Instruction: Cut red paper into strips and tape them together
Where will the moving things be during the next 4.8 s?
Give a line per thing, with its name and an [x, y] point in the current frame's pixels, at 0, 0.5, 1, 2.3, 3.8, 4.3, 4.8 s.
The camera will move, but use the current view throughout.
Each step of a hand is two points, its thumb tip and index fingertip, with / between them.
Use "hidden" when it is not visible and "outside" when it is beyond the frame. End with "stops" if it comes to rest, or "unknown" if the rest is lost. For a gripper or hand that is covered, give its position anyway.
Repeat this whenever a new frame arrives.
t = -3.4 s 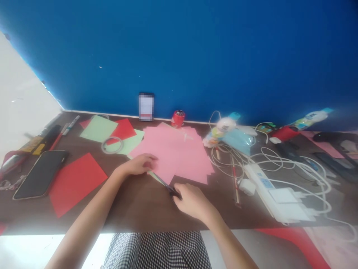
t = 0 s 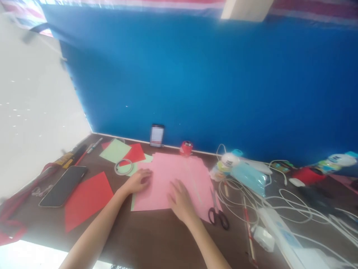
small red paper square: [134, 154] [134, 152] hidden [168, 194] [170, 200] stops
pink paper sheets with green backing: [167, 185] [174, 179] stops
left hand: [148, 181]/[153, 174] [145, 156]/[142, 154] unknown
right hand: [171, 193]/[171, 182] [168, 193]/[169, 182] [170, 192]/[171, 181] [183, 182]/[184, 183] [185, 185]/[180, 183] [181, 183]/[184, 183] [182, 184]/[183, 185]

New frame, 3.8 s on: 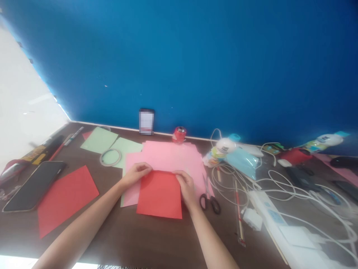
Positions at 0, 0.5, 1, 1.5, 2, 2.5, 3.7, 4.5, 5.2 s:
small red paper square: [161, 194] [161, 193] [160, 195] [159, 198] [158, 200] [153, 205] [152, 196] [154, 190] [155, 194]
left hand: [151, 169]/[151, 171] [153, 173]/[153, 173] [153, 171]/[154, 171] [155, 175]/[154, 174] [156, 179]/[155, 178] [156, 178]/[154, 174] [148, 168]/[153, 167] [147, 166]/[148, 172] [148, 169]/[150, 176]
right hand: [177, 175]/[172, 174] [174, 173]/[176, 172] [174, 174]/[175, 175] [167, 178]/[166, 176] [164, 179]/[164, 178] [162, 181]/[162, 183] [171, 178]/[170, 180] [171, 177]/[171, 177] [171, 176]/[169, 178]

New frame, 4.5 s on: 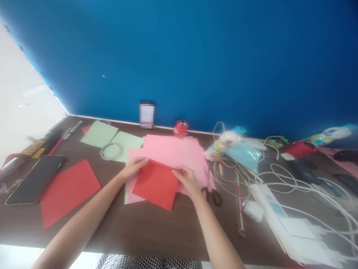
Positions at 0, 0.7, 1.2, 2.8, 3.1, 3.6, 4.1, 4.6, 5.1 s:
small red paper square: [157, 184] [157, 188] [156, 194] [155, 186] [156, 184] [158, 183] [158, 183] [159, 187] [161, 188]
left hand: [149, 159]/[150, 166] [150, 163]/[152, 170] [153, 166]/[155, 173] unknown
right hand: [173, 171]/[173, 170] [173, 170]/[171, 171] [167, 174]/[165, 176] [173, 171]/[172, 173] [174, 170]/[173, 170] [174, 169]/[174, 167] [177, 169]/[175, 166] [179, 170]/[175, 172] [169, 172]/[169, 171]

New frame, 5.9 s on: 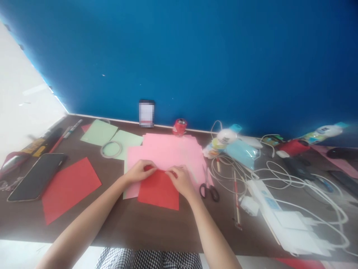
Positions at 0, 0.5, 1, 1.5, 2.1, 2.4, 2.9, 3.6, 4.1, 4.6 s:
black-handled scissors: [208, 187] [208, 187] [208, 187] [208, 187] [208, 187] [206, 187] [209, 191] [165, 184] [164, 189] [159, 170]
small red paper square: [159, 188] [157, 195] [156, 184] [157, 180] [154, 178] [149, 177] [148, 177] stops
left hand: [156, 169]/[157, 171] [159, 174]/[160, 176] [151, 162]/[148, 171] unknown
right hand: [167, 171]/[166, 174] [161, 174]/[163, 179] [172, 169]/[171, 171] [175, 168]/[173, 168] [177, 169]/[175, 170] [203, 175]/[209, 177] [204, 173]/[205, 179] [168, 182]/[162, 174] [164, 183]/[158, 174] [161, 166]/[154, 163]

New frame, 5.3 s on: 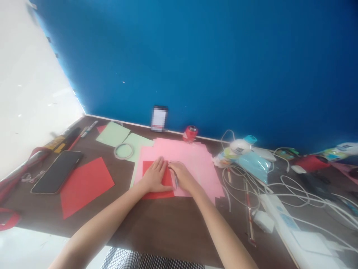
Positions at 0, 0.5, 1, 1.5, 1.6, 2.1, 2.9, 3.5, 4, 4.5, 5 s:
black-handled scissors: [173, 174] [176, 174] [178, 182] [186, 198] [188, 200] [208, 191] [214, 189] stops
small red paper square: [158, 179] [153, 176] [153, 176] [153, 176] [153, 176] [152, 176] [165, 180] [163, 183] [163, 185] [167, 182] [165, 183]
left hand: [171, 187]/[167, 161] [172, 178]/[162, 156] [170, 184]/[161, 156] [170, 184]/[161, 156] [170, 182]/[160, 156] [158, 170]/[157, 156] [159, 160]/[159, 155] [155, 158]/[156, 157] [160, 165]/[160, 158] [160, 168]/[161, 153] [158, 163]/[159, 159]
right hand: [171, 169]/[165, 168] [172, 169]/[167, 169] [169, 177]/[165, 179] [178, 189]/[170, 192] [180, 191]/[173, 193] [209, 191]/[200, 181] [183, 171]/[180, 171] [181, 175]/[180, 172] [181, 175]/[179, 173] [183, 172]/[182, 168] [183, 174]/[179, 170]

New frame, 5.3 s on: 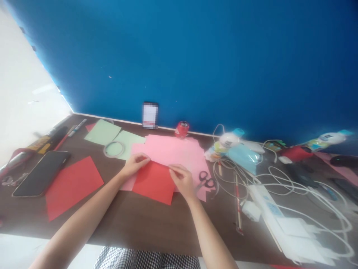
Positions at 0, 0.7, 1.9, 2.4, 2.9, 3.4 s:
small red paper square: [155, 181] [156, 180] [157, 178] [158, 184] [156, 192] [155, 181]
left hand: [149, 159]/[149, 161] [149, 160]/[150, 160] [149, 161]/[150, 162] [152, 165]/[154, 166] [156, 171]/[156, 176] [151, 162]/[152, 158]
right hand: [171, 170]/[167, 167] [172, 169]/[170, 166] [178, 171]/[171, 168] [167, 171]/[166, 171] [168, 174]/[165, 177] [170, 171]/[169, 178]

